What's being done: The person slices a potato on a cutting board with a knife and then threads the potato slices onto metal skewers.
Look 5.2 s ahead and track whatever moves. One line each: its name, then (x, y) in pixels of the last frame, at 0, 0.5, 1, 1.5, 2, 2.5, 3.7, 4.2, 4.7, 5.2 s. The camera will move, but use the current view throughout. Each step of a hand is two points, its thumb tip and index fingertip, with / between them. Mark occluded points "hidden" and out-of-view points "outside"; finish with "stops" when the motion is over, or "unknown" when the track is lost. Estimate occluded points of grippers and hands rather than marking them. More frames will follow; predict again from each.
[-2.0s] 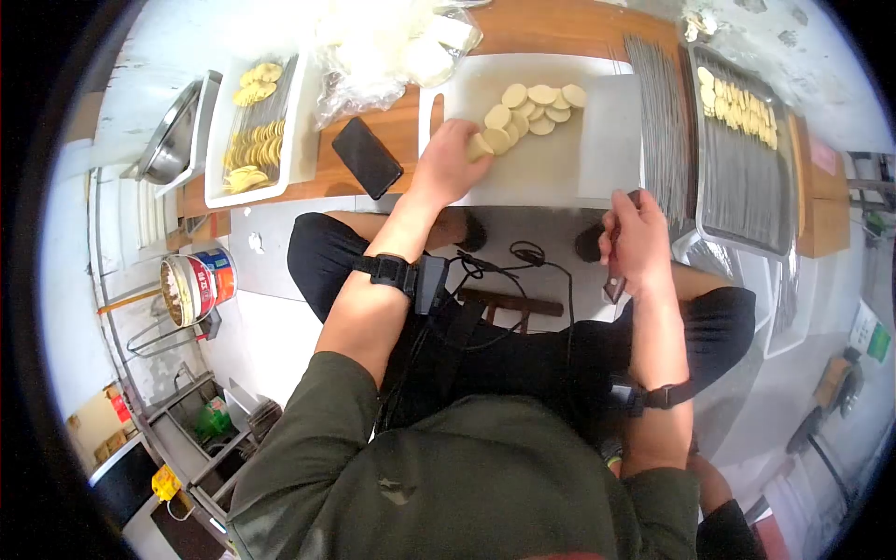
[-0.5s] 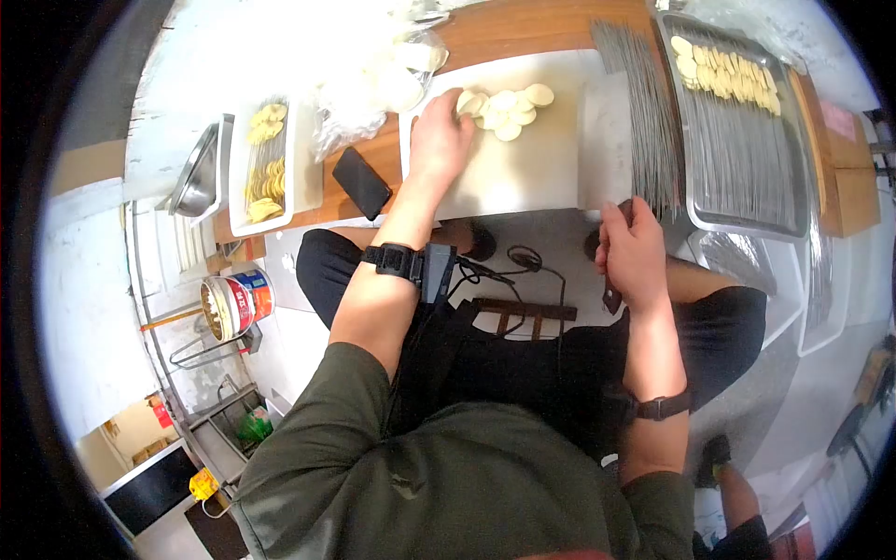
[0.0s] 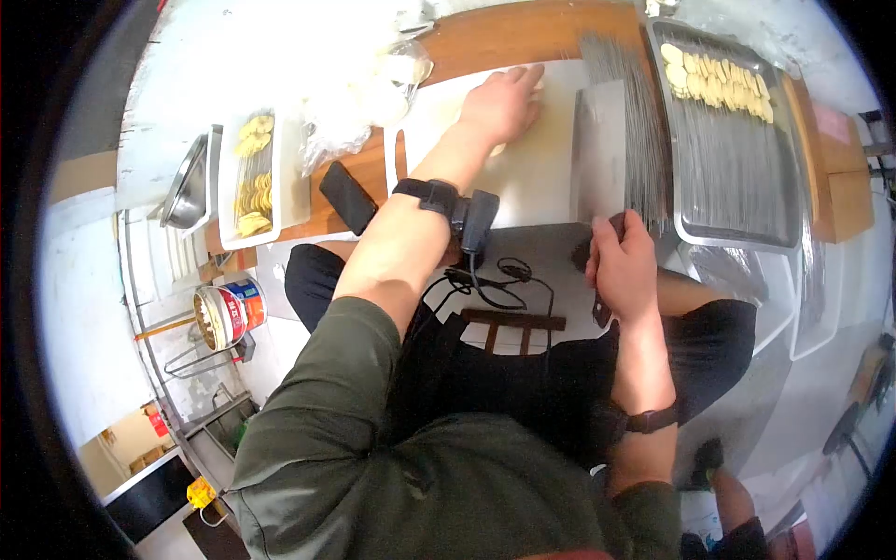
steel cleaver: (601, 165) (526, 184) (464, 190) (457, 190) (458, 190) (459, 188) (476, 172) (496, 155) (457, 192) (454, 191)
peeled potato piece: hidden (433, 179) (446, 175) stops
pile of potato slices: (533, 95) (486, 116) stops
left hand: (533, 97)/(536, 70) (443, 185)/(422, 158) (456, 181)/(442, 155) (446, 174)/(445, 156) stops
right hand: (598, 216)/(599, 228) (538, 237)/(554, 236) (491, 245)/(509, 242) (489, 249)/(505, 244) (490, 249)/(508, 243) (491, 247)/(508, 242) (501, 219)/(514, 221) (508, 201)/(515, 218) (485, 244)/(501, 238) (486, 250)/(502, 247)

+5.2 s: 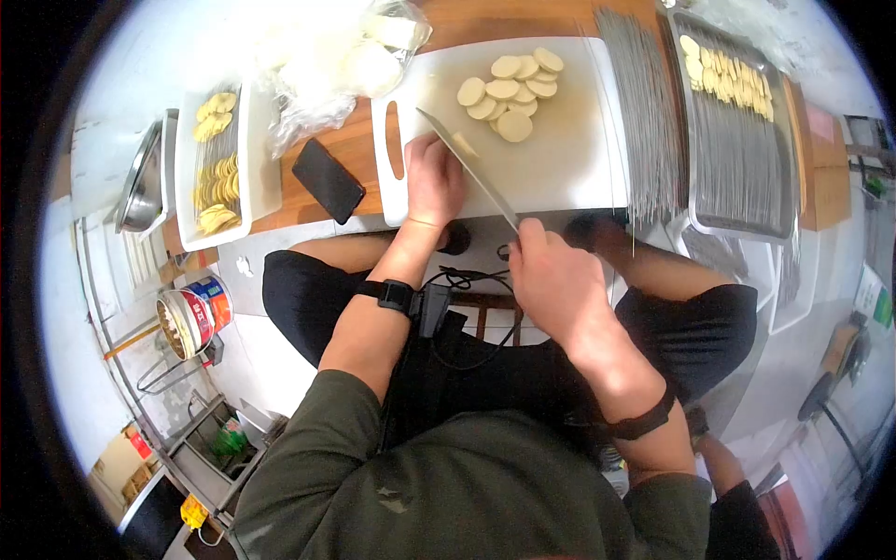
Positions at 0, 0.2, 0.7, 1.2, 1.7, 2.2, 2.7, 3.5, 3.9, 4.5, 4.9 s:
steel cleaver: (476, 176) (476, 175) (477, 170) (503, 156) (492, 169) (472, 183) (473, 179) (482, 172) (485, 173) (467, 184) (467, 178)
right hand: (516, 244)/(533, 241) (524, 245)/(534, 239) (530, 241)/(534, 234) (528, 210)/(539, 212) (523, 230)/(539, 226) (518, 250)/(531, 246) (527, 255)/(533, 246) (525, 225)/(534, 222) (517, 237)/(533, 232) (520, 255)/(528, 249) (522, 252)/(526, 241)

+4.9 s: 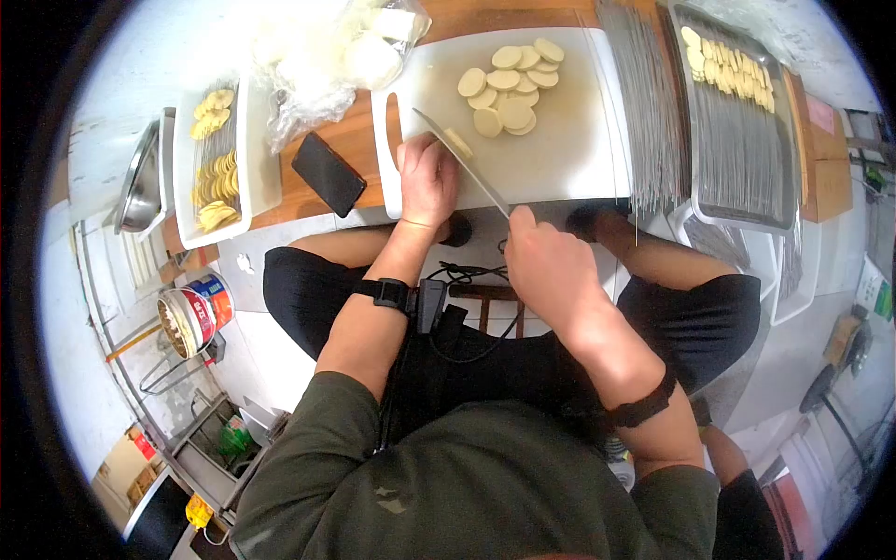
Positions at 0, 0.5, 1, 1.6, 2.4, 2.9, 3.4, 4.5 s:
steel cleaver: (469, 168) (500, 147) (470, 181) (469, 181) (470, 169) (465, 183) (461, 186) (470, 174)
right hand: (526, 242)/(529, 231) (524, 211)/(536, 208) (519, 249)/(530, 244) (528, 252)/(531, 243) (521, 232)/(528, 224) (509, 251)/(524, 245) (518, 257)/(524, 250) (514, 229)/(524, 223)

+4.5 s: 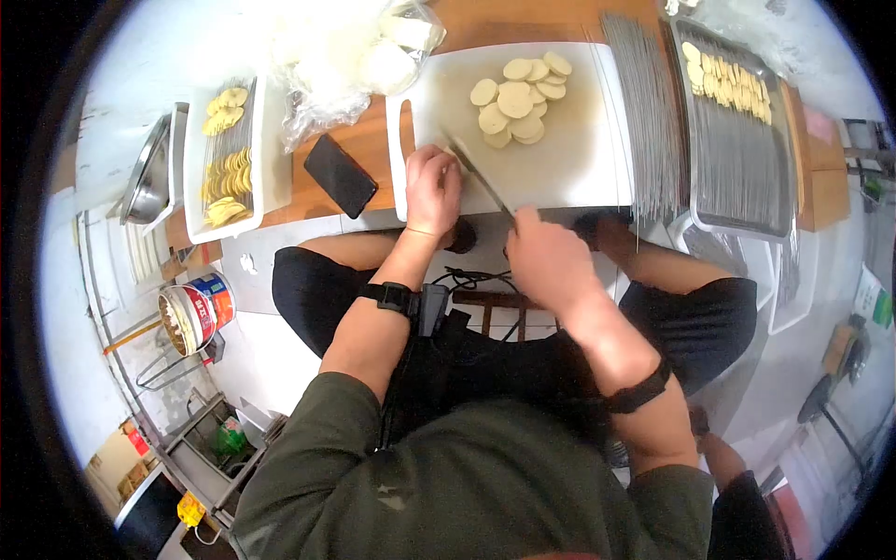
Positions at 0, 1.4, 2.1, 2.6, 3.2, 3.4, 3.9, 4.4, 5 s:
steel cleaver: (482, 179) (469, 191) (470, 191) (468, 186) (493, 174) (485, 180) (469, 198) stops
right hand: (523, 233)/(531, 227) (519, 260)/(530, 256) (524, 264)/(529, 258) (523, 260)/(527, 250) (516, 231)/(531, 231) (517, 240)/(531, 238) (517, 262)/(529, 259) stops

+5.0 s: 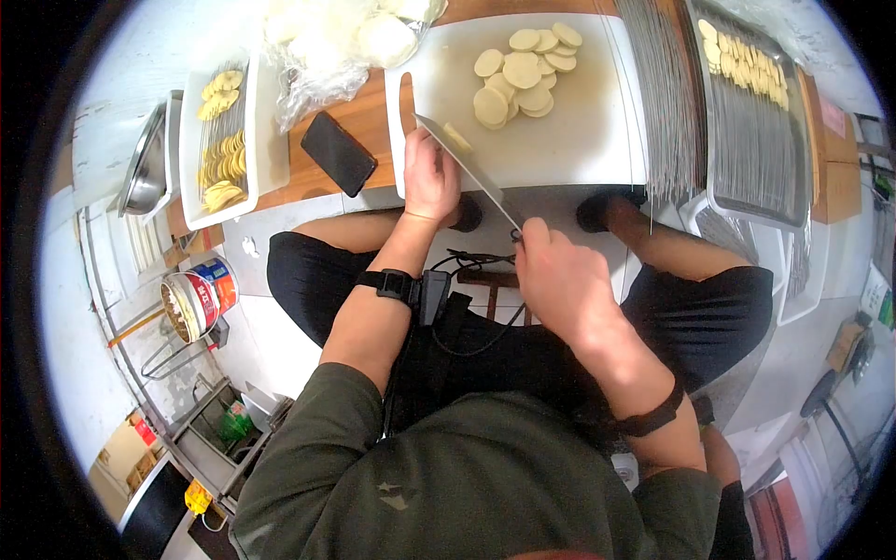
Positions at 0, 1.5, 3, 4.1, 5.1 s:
steel cleaver: (472, 172) (469, 166) (522, 145) (476, 202) (464, 203)
peeled potato piece: (452, 141) (453, 140) (456, 145) (440, 163) (439, 163)
left hand: (449, 144)/(445, 126) (451, 143)/(448, 128) (454, 147)/(445, 129) (435, 149)/(431, 155) (430, 154)/(434, 155)
right hand: (529, 248)/(539, 243) (524, 236)/(535, 233) (539, 212)/(552, 210) (502, 256)/(520, 246) (514, 264)/(519, 255)

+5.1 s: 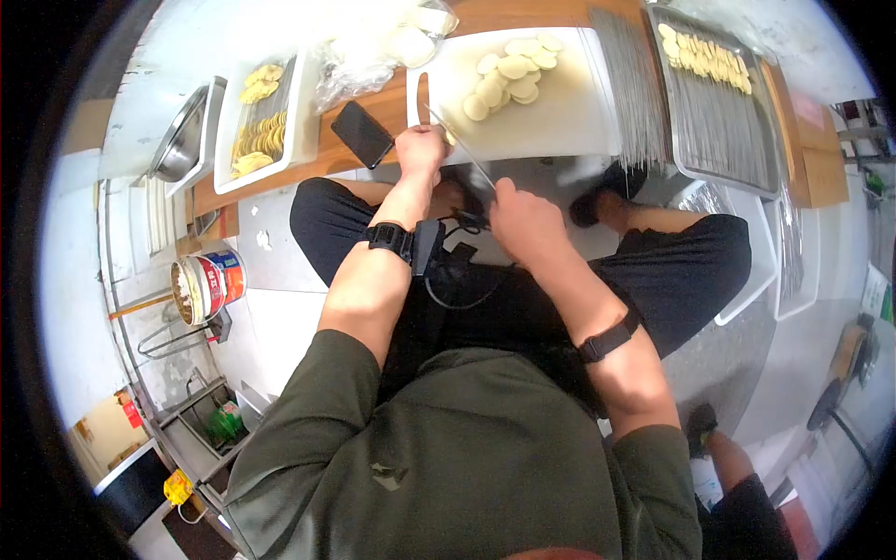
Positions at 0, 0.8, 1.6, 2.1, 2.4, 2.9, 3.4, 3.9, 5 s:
steel cleaver: (465, 151) (463, 154) (462, 146) (462, 143) (462, 142) (466, 145) (504, 125) (523, 124) (580, 117)
peeled potato piece: (447, 136) (442, 133) (444, 133) (444, 131) (445, 131) (440, 131) (432, 127) hidden (263, 112)
small potato end slice: hidden hidden hidden hidden hidden (461, 122) (461, 122) (461, 119) (399, 251)
left hand: (439, 127)/(443, 130) (435, 124)/(439, 129) (437, 123)/(436, 127) (436, 121)/(437, 126) (440, 120)/(439, 121) (442, 118)/(437, 124) (425, 123)/(428, 108) (464, 126)/(455, 109) (257, 512)/(306, 495)
right hand: (505, 201)/(510, 197) (505, 208)/(510, 204) (502, 195)/(506, 193) (506, 192)/(509, 190) (503, 188)/(508, 186) (505, 193)/(508, 189) (521, 175)/(533, 176) (533, 170)/(541, 171) (579, 145)/(584, 159)

